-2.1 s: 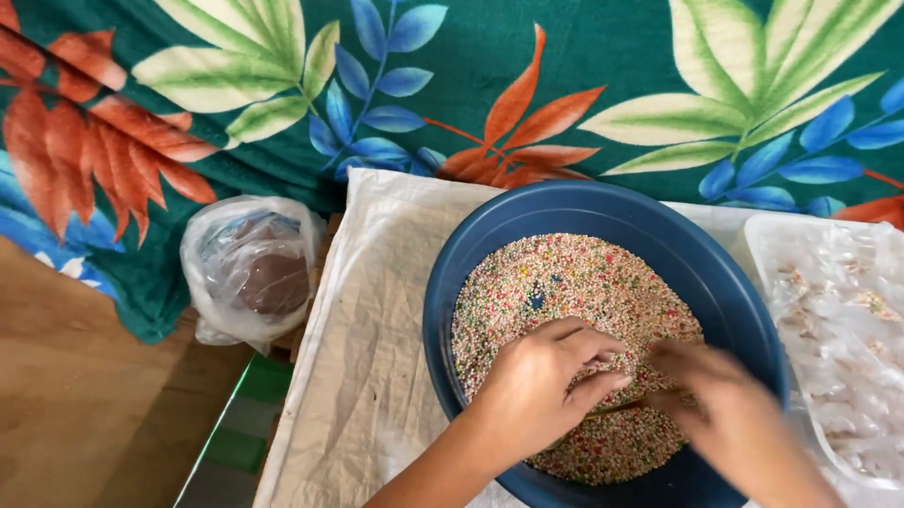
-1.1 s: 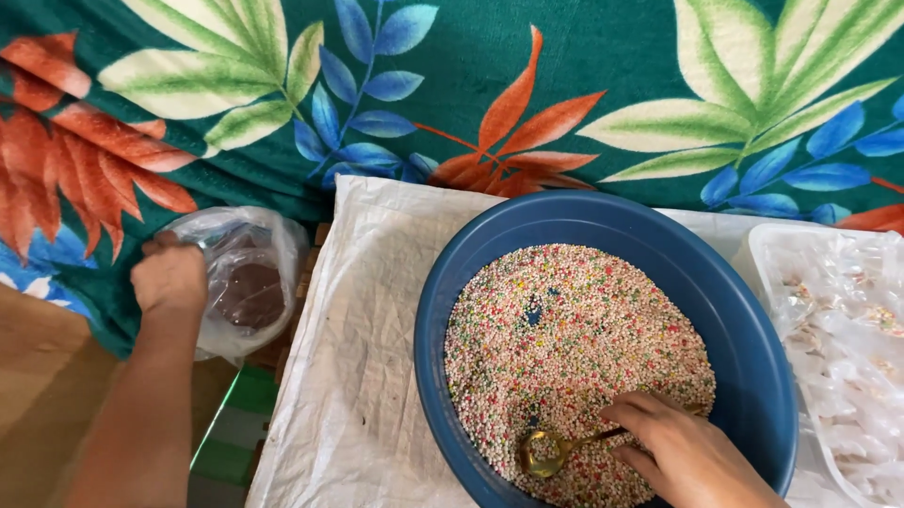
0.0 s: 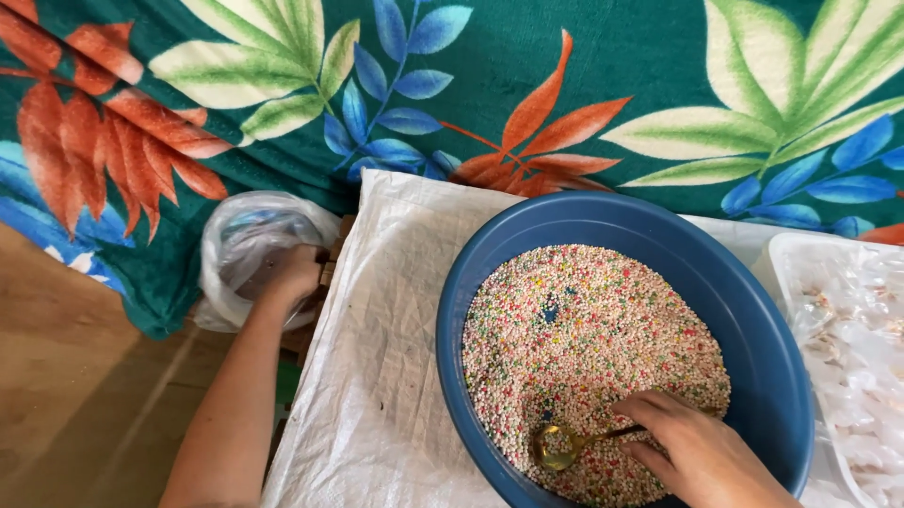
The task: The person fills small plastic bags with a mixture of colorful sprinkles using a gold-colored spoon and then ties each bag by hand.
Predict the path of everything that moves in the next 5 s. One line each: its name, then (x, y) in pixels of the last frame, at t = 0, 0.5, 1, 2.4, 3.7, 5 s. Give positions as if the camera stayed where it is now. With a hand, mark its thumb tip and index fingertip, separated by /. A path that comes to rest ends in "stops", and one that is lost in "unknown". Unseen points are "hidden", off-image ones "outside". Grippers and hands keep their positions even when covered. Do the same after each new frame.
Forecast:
gold-colored spoon: (586, 440) (587, 440) (589, 441) (605, 449) (643, 437) (674, 296)
small narrow clear plastic bag: hidden hidden hidden (637, 376) (520, 375) (529, 384)
large translucent plastic bag: (266, 260) (265, 262) (230, 257) (262, 266) stops
left hand: (313, 269)/(322, 267) (299, 247)/(311, 236) (262, 240)/(261, 235) (641, 385)/(628, 332) (555, 328)/(563, 315) (570, 351)/(578, 308)
right hand: (621, 446)/(612, 411) (619, 446)/(610, 412) (619, 448)/(610, 413) (616, 349)/(581, 360) (704, 432)/(689, 433) (753, 288)/(738, 286)

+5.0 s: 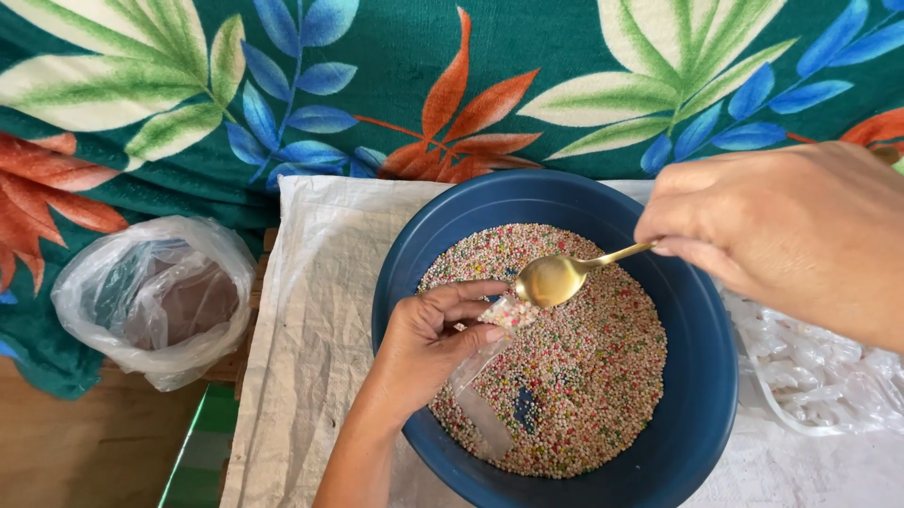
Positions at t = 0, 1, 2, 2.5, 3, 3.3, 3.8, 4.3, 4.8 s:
gold-colored spoon: (586, 265) (572, 418) stops
small narrow clear plastic bag: (469, 374) (469, 371) (541, 292) (552, 298) (522, 295) (550, 255) (589, 203) (633, 236) (672, 266)
left hand: (504, 334)/(508, 289) (502, 326)/(498, 277) (515, 344)/(501, 272) (499, 320)/(497, 285) (521, 348)/(529, 338) (492, 320)/(511, 334) (501, 323)/(516, 356) (514, 340)/(523, 377) (515, 332)/(541, 318)
right hand: (662, 244)/(649, 244) (511, 322)/(508, 313) (603, 221)/(604, 229) (625, 237)/(625, 246) (580, 224)/(577, 232) (656, 129)/(666, 130) (786, 109)/(793, 50) (552, 266)/(532, 300) outside/(767, 243)

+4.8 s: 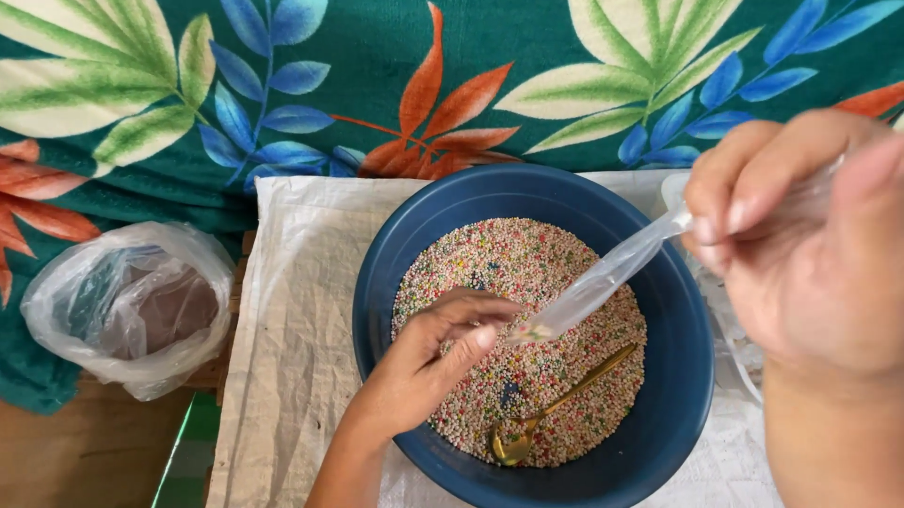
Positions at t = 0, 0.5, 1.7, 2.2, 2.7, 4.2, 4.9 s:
small narrow clear plastic bag: (636, 254) (499, 275) (569, 257) (588, 259) (605, 232) (570, 237) (573, 225)
left hand: (491, 327)/(519, 312) (467, 299)/(480, 292) (488, 330)/(495, 361) (495, 331)/(499, 362) (495, 330)/(492, 280) (513, 313)/(498, 317) (514, 328)/(499, 323)
right hand: (850, 157)/(726, 228) (538, 269)/(514, 272) (482, 328)/(447, 303) (696, 150)/(656, 247) (616, 248)/(595, 209) (599, 224)/(557, 245) (546, 251)/(541, 240)

